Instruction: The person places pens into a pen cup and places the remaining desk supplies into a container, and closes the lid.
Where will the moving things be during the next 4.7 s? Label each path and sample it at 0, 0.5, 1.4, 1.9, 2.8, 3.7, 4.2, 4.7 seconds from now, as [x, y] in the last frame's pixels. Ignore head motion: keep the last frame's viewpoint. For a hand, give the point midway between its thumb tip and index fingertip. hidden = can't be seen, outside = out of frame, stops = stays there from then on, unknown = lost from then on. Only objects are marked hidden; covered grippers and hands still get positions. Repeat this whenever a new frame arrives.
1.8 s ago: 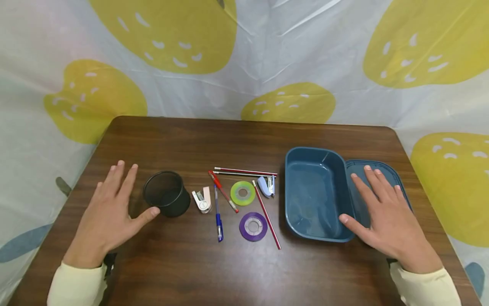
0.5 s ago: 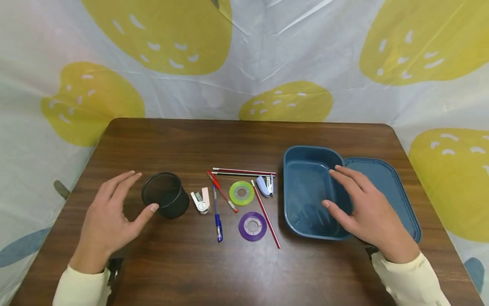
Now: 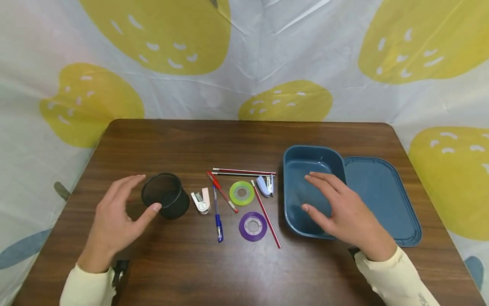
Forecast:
red pencil with white eraser: [266, 214] [266, 214] [266, 214] [266, 214] [265, 220] [256, 221] [255, 222] [255, 231]
green tape roll: [242, 193] [242, 193] [242, 193] [242, 193] [242, 193] [235, 195] [233, 196] [231, 198]
purple tape roll: [253, 226] [253, 226] [253, 226] [253, 226] [253, 226] [242, 230] stops
right hand: [305, 191] [285, 194] [258, 198] [255, 199] [253, 195] [248, 197] stops

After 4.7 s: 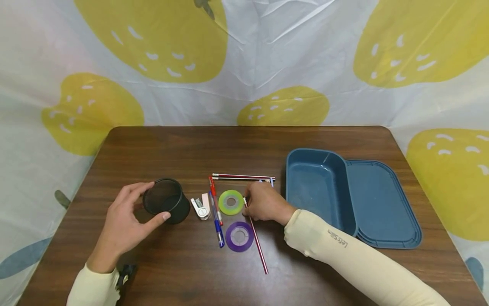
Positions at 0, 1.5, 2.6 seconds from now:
red pencil with white eraser: [255, 235] [256, 229] [235, 213]
right hand: [247, 203] [247, 196] [227, 178]

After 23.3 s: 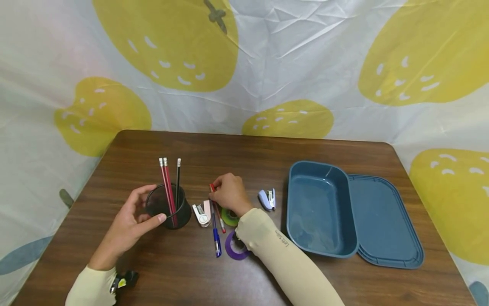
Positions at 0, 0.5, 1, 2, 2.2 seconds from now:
red pen: [218, 208] [219, 204] [216, 198] [202, 184] [200, 182]
right hand: [217, 189] [217, 185] [215, 176] [208, 164] [206, 162]

